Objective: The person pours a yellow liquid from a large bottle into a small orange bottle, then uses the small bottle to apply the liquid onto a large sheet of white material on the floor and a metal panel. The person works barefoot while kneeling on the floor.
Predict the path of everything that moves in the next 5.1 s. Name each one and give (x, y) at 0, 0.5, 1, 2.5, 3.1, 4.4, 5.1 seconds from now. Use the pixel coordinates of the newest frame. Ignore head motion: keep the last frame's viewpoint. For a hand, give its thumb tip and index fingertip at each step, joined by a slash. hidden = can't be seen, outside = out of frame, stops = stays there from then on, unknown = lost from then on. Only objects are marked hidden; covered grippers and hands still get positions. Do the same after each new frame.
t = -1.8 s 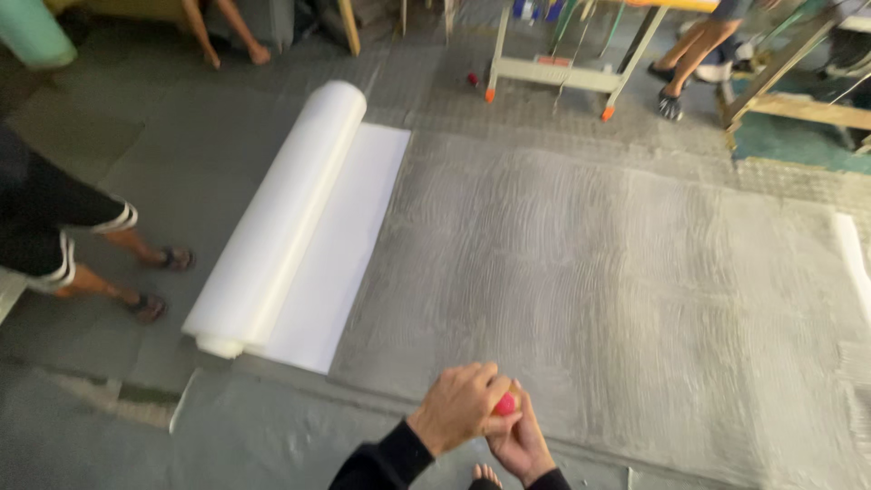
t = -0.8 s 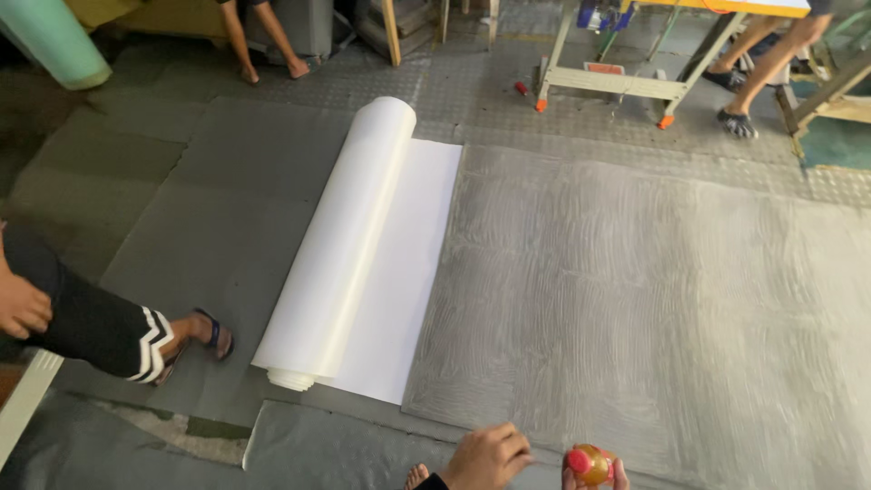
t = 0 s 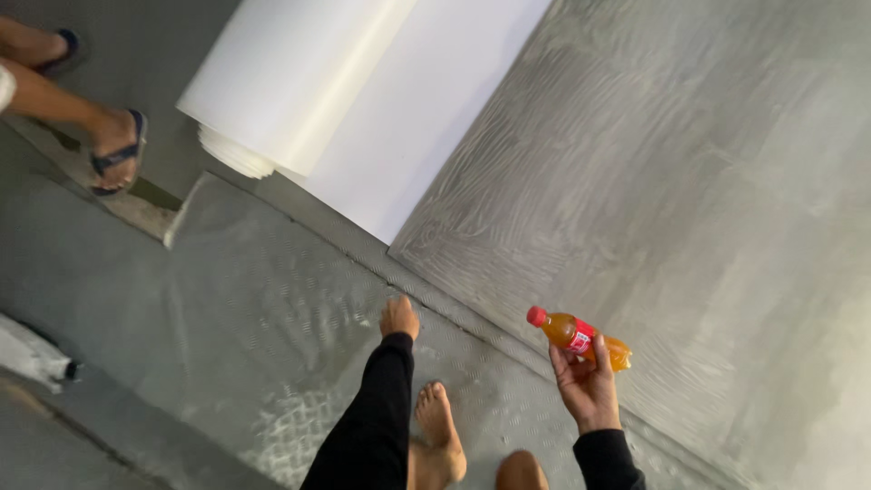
small orange bottle with red cap: (581, 339) (490, 201) (468, 178) (509, 212) (473, 210) (450, 196) (498, 243)
left hand: (410, 308)/(403, 303) (395, 253)/(385, 249) (396, 252)/(386, 249) (388, 254)/(380, 251) stops
right hand: (598, 336)/(579, 328) (476, 210)/(484, 199) (457, 190)/(465, 175) (496, 221)/(506, 206) (461, 219)/(467, 202) (438, 209)/(445, 195) (484, 251)/(493, 234)

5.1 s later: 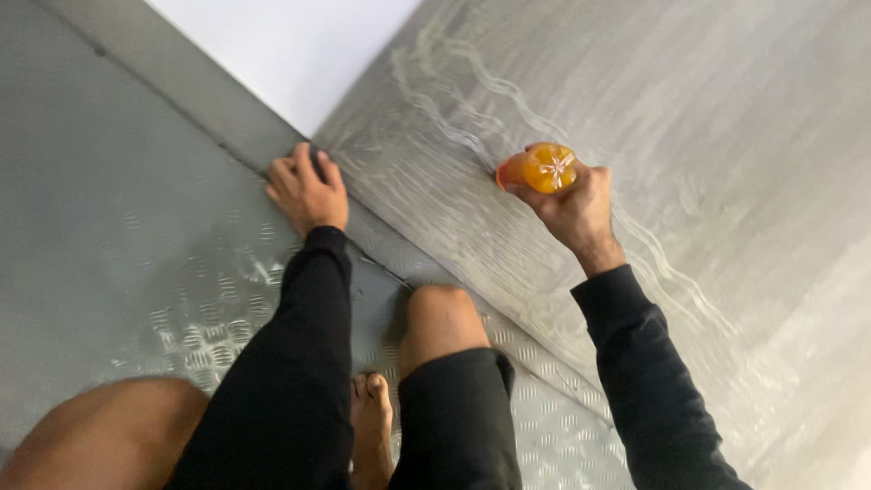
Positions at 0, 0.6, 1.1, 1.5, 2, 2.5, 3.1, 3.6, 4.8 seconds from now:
small orange bottle with red cap: (539, 169) (717, 364) (794, 438) (491, 144) (427, 151) (663, 361) (361, 93) (592, 327) (598, 36)
left hand: (320, 154)/(305, 147) (293, 160)/(283, 149) (288, 163)/(277, 148) (305, 154)/(295, 146) stops
right hand: (508, 182)/(530, 150) (690, 359)/(715, 347) (760, 407)/(788, 410) (464, 162)/(483, 129) (400, 167)/(413, 127) (635, 357)/(657, 339) (331, 116)/(358, 90) (566, 332)/(583, 301) (570, 63)/(586, 35)

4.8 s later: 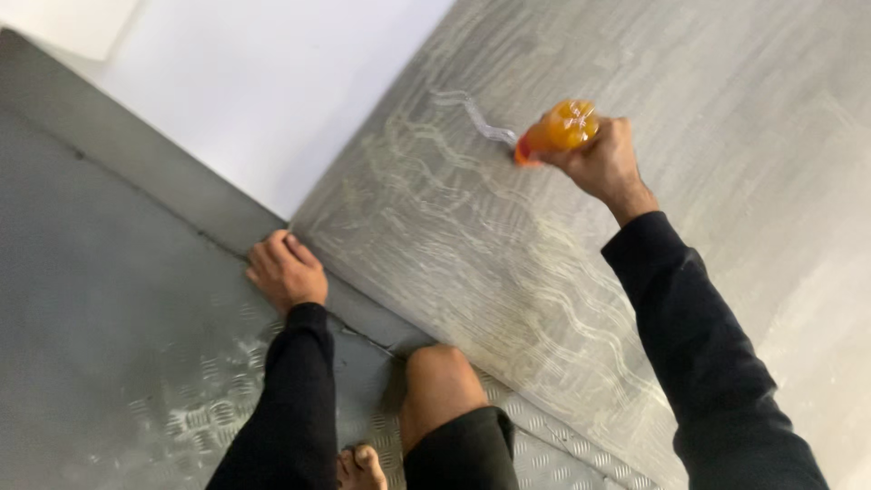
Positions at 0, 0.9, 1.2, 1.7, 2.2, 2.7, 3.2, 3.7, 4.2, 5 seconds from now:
small orange bottle with red cap: (558, 131) (798, 384) (689, 186) (506, 37) (707, 227) (809, 366) (634, 75) (560, 27) (770, 280) outside
left hand: (289, 238)/(285, 237) (275, 250)/(274, 247) (282, 240)/(278, 241) (283, 237)/(279, 236) (268, 236)/(265, 235) (462, 131)/(460, 124) (363, 97)/(357, 94) (372, 100)/(363, 101) (350, 96)/(342, 96) (369, 104)/(358, 108)
right hand: (536, 154)/(547, 129) (763, 371)/(786, 368) (658, 196)/(679, 175) (485, 60)/(505, 31) (676, 234)/(698, 216) (778, 356)/(808, 359) (604, 95)/(632, 72) (540, 52)/(565, 22) (741, 285)/(765, 269) outside

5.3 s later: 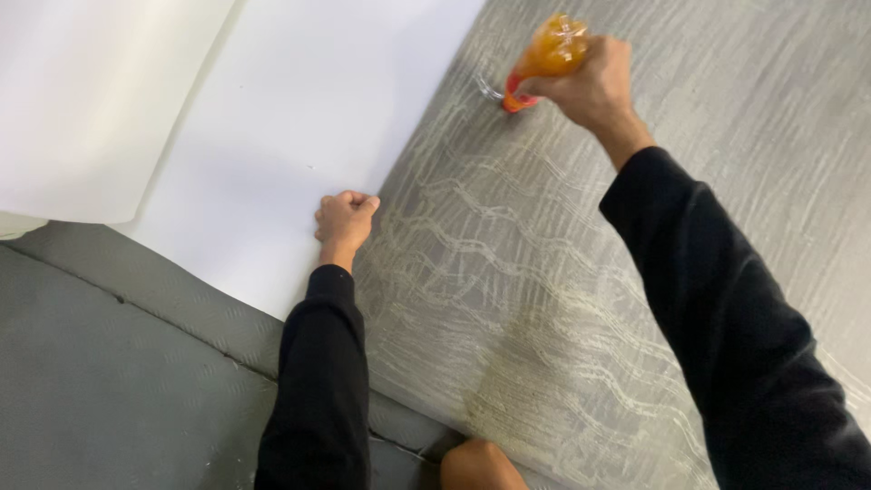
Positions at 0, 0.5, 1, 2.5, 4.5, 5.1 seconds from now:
small orange bottle with red cap: (547, 57) (601, 85) (586, 88) (484, 15) outside (779, 82)
left hand: (375, 203)/(368, 208) (364, 206)/(356, 209) (366, 205)/(358, 208) (376, 207)/(370, 212) (373, 213)/(365, 218) (359, 213)/(348, 214)
right hand: (514, 86)/(534, 59) (565, 102)/(586, 82) (574, 113)/(593, 81) (482, 11)/outside outside (742, 109)/(773, 87)

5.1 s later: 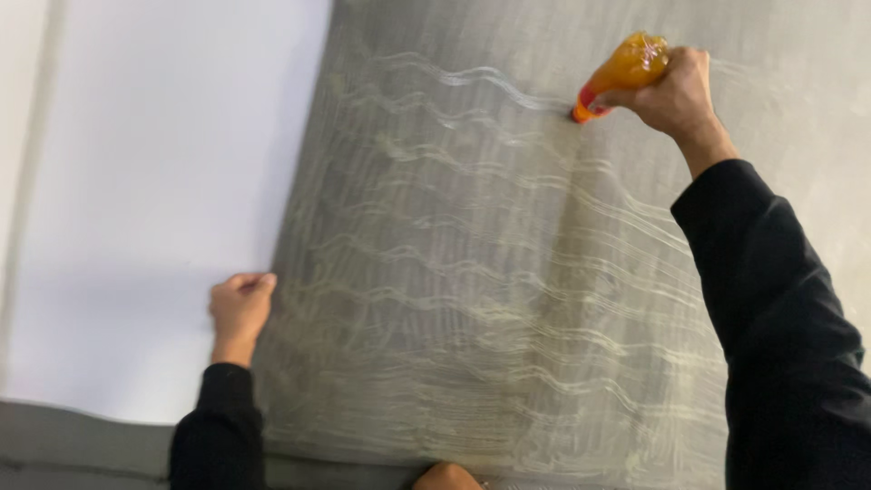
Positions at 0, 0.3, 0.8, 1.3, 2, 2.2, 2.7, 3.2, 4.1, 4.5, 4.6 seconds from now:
small orange bottle with red cap: (622, 75) (772, 172) outside outside (752, 140) (791, 192) (799, 486) outside (767, 399) (758, 400) (757, 397)
left hand: (269, 280)/(260, 282) (255, 283)/(250, 286) (267, 286)/(258, 289) (276, 288)/(269, 293) (255, 285)/(251, 288) (256, 282)/(251, 283) (261, 266)/(251, 272) (271, 308)/(243, 312) outside stops
right hand: (598, 105)/(619, 78) (747, 186)/(774, 166) (447, 20)/outside (426, 2)/outside (729, 149)/(759, 134) (756, 194)/(775, 188) outside/(802, 472) outside (796, 414)/(760, 391) (789, 408)/(750, 385) (788, 405)/(749, 384)

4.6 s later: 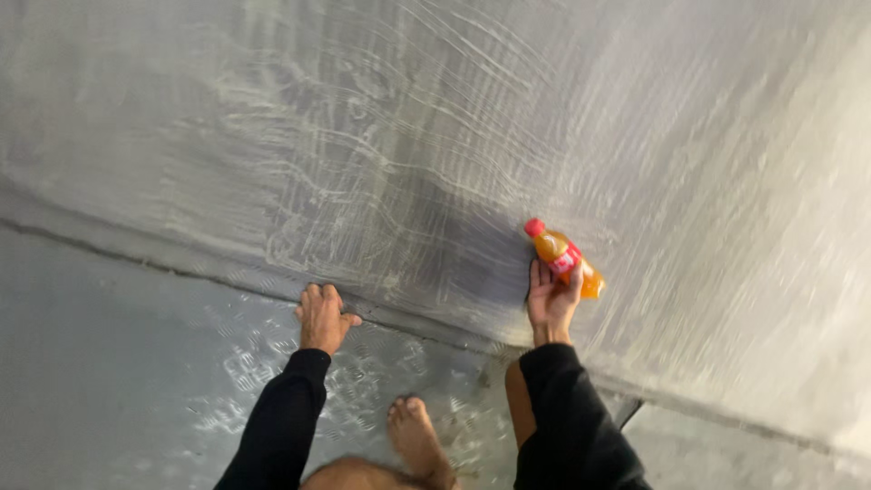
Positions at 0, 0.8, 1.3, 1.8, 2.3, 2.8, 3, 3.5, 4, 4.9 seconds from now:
small orange bottle with red cap: (563, 259) (561, 257) (560, 248) (424, 330) (544, 365) (738, 405) (680, 386) (696, 399) (584, 314) (607, 331)
left hand: (359, 318)/(339, 302) (406, 337)/(402, 345) stops
right hand: (582, 267)/(567, 249) (578, 261)/(560, 241) (573, 255)/(558, 231) (414, 347)/(419, 320) (532, 376)/(532, 351) (718, 409)/(730, 384) (660, 400)/(668, 373) (684, 406)/(695, 389) (567, 328)/(577, 307) (589, 343)/(599, 316)

